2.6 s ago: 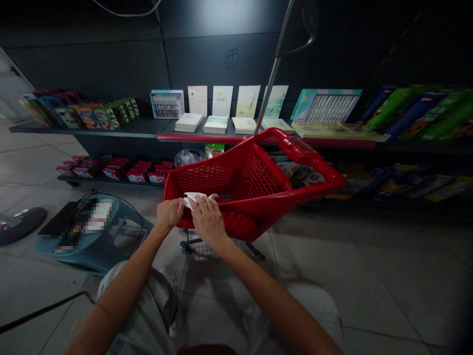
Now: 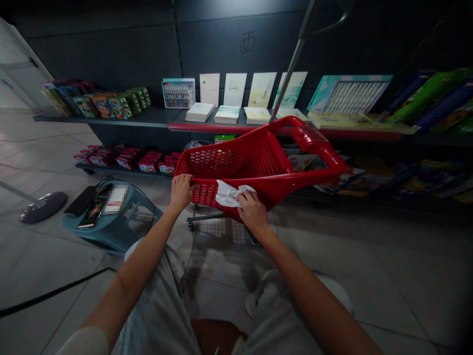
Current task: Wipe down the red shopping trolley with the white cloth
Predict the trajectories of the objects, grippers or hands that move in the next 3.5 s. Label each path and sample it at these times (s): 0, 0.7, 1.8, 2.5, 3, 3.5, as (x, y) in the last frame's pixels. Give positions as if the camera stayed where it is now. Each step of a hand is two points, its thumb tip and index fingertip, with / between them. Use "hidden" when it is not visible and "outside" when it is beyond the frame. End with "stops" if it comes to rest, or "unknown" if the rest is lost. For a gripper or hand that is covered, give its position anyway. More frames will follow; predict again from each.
red shopping trolley: (245, 173) (250, 173) (251, 175) (254, 176) stops
white cloth: (232, 194) (249, 187) (221, 198) (216, 203) (232, 203) (246, 207)
left hand: (196, 185)/(192, 177) (197, 186)/(195, 182) (198, 188)/(195, 183) (202, 189)/(199, 186) stops
right hand: (242, 204)/(237, 200) (249, 200)/(252, 196) (220, 197)/(223, 195) (210, 202)/(214, 200) (230, 202)/(234, 199) (244, 205)/(249, 204)

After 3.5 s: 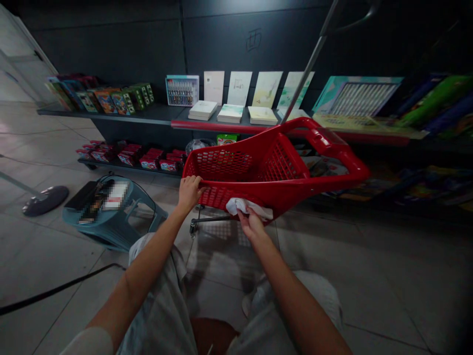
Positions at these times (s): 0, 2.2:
white cloth: (247, 208) (236, 209)
right hand: (246, 206)/(250, 205) (228, 205)/(235, 205)

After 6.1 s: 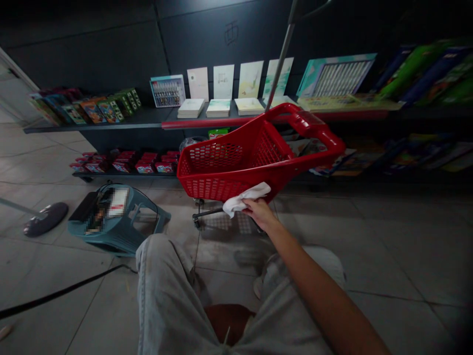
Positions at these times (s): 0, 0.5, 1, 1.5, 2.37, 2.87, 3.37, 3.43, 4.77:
red shopping trolley: (250, 160) (250, 160) (246, 157) (246, 162) (232, 159) (226, 160) (225, 158) (225, 157) (219, 172)
white cloth: (245, 199) (251, 186) (238, 169) (261, 173) (235, 176) (220, 178) (232, 183) (232, 179) (264, 165)
right hand: (242, 200)/(244, 198) (248, 197)/(250, 191) (241, 176)/(235, 168) (280, 171)/(270, 161) (251, 178)/(250, 174) (231, 188)/(224, 176) (244, 177)/(231, 171) (249, 174)/(235, 168) (279, 159)/(272, 160)

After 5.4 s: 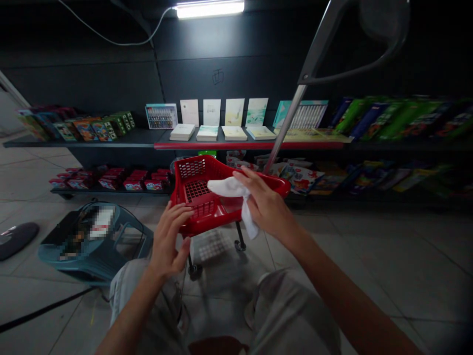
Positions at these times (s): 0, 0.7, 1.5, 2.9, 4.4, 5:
white cloth: (236, 195) (252, 200) (232, 211) (209, 202) (202, 195) (246, 192)
left hand: (190, 237)/(193, 214) (181, 214)/(179, 229) (168, 209)/(171, 219) (176, 204)/(180, 212) (177, 207)/(179, 216) (175, 207)/(178, 214)
right hand: (250, 197)/(231, 175) (268, 198)/(255, 189) (248, 217)/(235, 203) (221, 217)/(206, 205) (199, 190)/(191, 192) (248, 191)/(243, 192)

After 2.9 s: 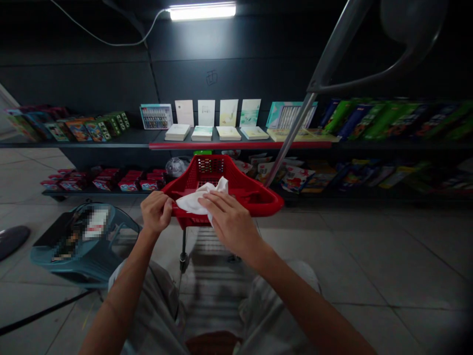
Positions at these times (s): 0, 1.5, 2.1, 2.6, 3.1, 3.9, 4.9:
red shopping trolley: (216, 192) (207, 197) (208, 195) (208, 195) (205, 195) (200, 195) (214, 195)
white cloth: (202, 198) (196, 193) (238, 189) (207, 188) (223, 191) (211, 203) (178, 208)
left hand: (170, 201)/(174, 209) (172, 205)/(174, 213) (169, 204)/(173, 211) (166, 200)/(166, 209) (155, 197)/(157, 204) (189, 206)/(193, 204) (161, 184)/(169, 187)
right hand: (214, 213)/(199, 201) (193, 188)/(186, 190) (240, 189)/(236, 190) (217, 189)/(212, 188) (238, 194)/(229, 192) (225, 212)/(218, 208) (198, 223)/(189, 220)

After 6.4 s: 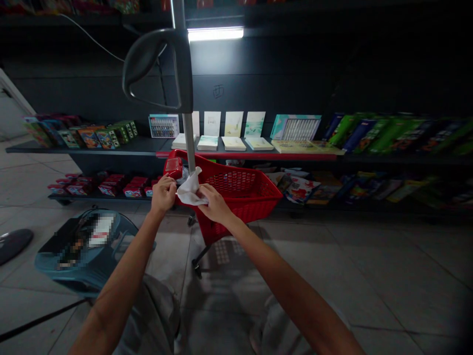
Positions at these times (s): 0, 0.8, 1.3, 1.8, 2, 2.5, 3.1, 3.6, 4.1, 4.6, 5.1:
red shopping trolley: (225, 200) (226, 198) (225, 199) (225, 200) (224, 201) (225, 201) (225, 200) (222, 196) (220, 198) (216, 195) (215, 195)
white cloth: (191, 188) (192, 161) (181, 178) (169, 127) (176, 164) (168, 135) (185, 184) (229, 201) (223, 206) (232, 204) (224, 200)
left hand: (174, 184)/(176, 195) (177, 182)/(180, 189) (181, 183)/(177, 182) (175, 180)/(178, 186) (176, 181)/(177, 184) (174, 180)/(178, 187) (174, 181)/(177, 187) (170, 178)/(174, 183) (198, 214)/(202, 199) (199, 210)/(201, 193) (203, 211)/(202, 192)
right hand: (198, 202)/(196, 199) (190, 175)/(193, 170) (185, 186)/(193, 182) (177, 139)/(184, 126) (180, 174)/(183, 165) (176, 137)/(181, 133) (190, 190)/(188, 187) (236, 201)/(232, 199) (231, 209)/(227, 198) (243, 204)/(235, 197) (234, 204)/(223, 195)

